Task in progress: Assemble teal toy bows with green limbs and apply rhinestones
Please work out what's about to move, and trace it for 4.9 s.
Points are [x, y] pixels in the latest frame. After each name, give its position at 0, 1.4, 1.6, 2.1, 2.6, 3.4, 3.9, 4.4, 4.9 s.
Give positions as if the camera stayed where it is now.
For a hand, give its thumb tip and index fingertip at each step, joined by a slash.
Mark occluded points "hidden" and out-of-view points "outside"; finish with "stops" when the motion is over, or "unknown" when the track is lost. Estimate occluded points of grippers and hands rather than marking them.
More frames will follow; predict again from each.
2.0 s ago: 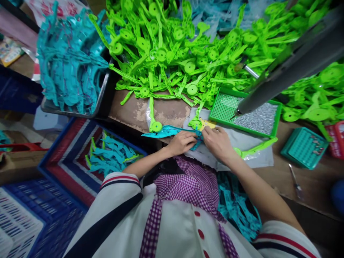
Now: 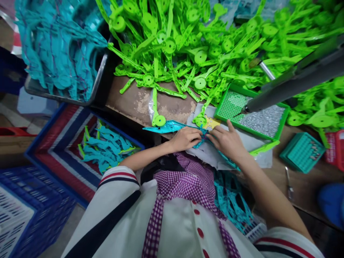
left hand: [201, 140]/[200, 141] [206, 137]/[209, 138] [206, 139]/[207, 140] [208, 136]/[206, 139] [209, 138]/[206, 139] [209, 135]/[205, 135] [206, 138]/[210, 138] [203, 146]/[212, 138] [205, 145]/[213, 138]
right hand: [208, 134]/[208, 137] [208, 136]/[209, 135] [209, 135]/[209, 134] [217, 151]/[215, 150] [216, 141]/[217, 144] [215, 136]/[213, 137] [215, 135]/[216, 135] [224, 144]/[220, 144] [224, 143]/[221, 146]

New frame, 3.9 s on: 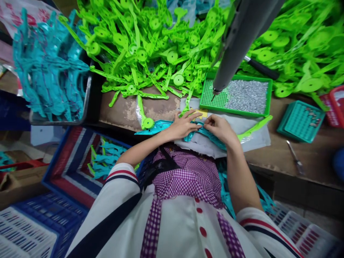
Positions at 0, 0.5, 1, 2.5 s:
left hand: [196, 130]/[201, 130] [196, 138]/[202, 129] stops
right hand: [204, 125]/[206, 125] [214, 131]/[212, 132] [215, 131]/[214, 135] [206, 133]/[194, 127]

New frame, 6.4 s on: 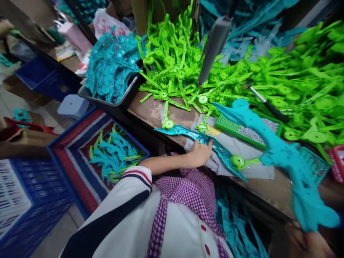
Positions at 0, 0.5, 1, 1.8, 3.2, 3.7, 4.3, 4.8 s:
teal bow cover shell: hidden hidden [209, 135] [203, 139] [203, 140] [202, 140] [203, 142] [207, 142]
left hand: [205, 150]/[211, 140] [207, 153]/[209, 148] [208, 156]/[210, 144] [208, 155]/[209, 141] [208, 156]/[210, 144] [200, 157]/[206, 150] [193, 140]/[197, 135] [195, 140]/[199, 136]

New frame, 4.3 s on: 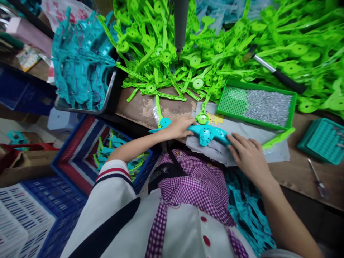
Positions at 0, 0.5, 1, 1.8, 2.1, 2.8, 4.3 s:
gray electric screwdriver: [181, 21] [181, 21] [241, 63] [296, 50] [298, 50] [270, 95] [257, 95]
left hand: [193, 133]/[197, 126] [196, 133]/[200, 128] [196, 133]/[199, 126] [196, 132]/[199, 127] [196, 132]/[199, 127] [197, 133]/[200, 127] [202, 132]/[200, 131]
right hand: [229, 146]/[226, 133] [227, 147]/[222, 133] [225, 63]/[229, 56] [279, 52]/[257, 59] [278, 47]/[259, 62] [238, 104]/[225, 100] [225, 104]/[213, 103]

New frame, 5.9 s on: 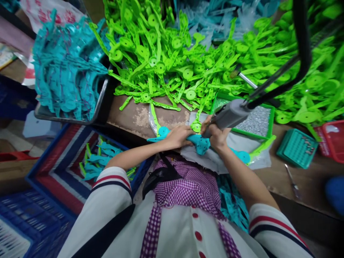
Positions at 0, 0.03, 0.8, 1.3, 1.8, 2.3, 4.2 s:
gray electric screwdriver: [236, 114] [236, 114] [274, 70] [276, 71] [298, 127] [251, 143] [202, 87]
left hand: [193, 144]/[197, 135] [193, 144]/[197, 135] [195, 145]/[197, 135] [195, 145]/[196, 135] [195, 145]/[196, 135] [195, 145]/[197, 135] [206, 117]/[202, 103]

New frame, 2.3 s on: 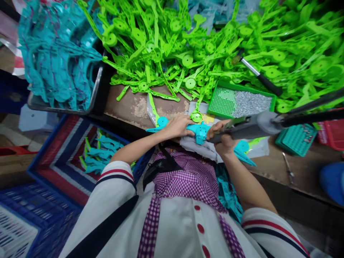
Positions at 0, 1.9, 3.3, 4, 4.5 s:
gray electric screwdriver: [250, 128] [201, 71] [206, 69] [203, 69] [204, 72]
left hand: [193, 135]/[196, 125] [205, 103]/[201, 89] [201, 102]/[201, 84] [200, 103]/[199, 84] [200, 105]/[199, 88]

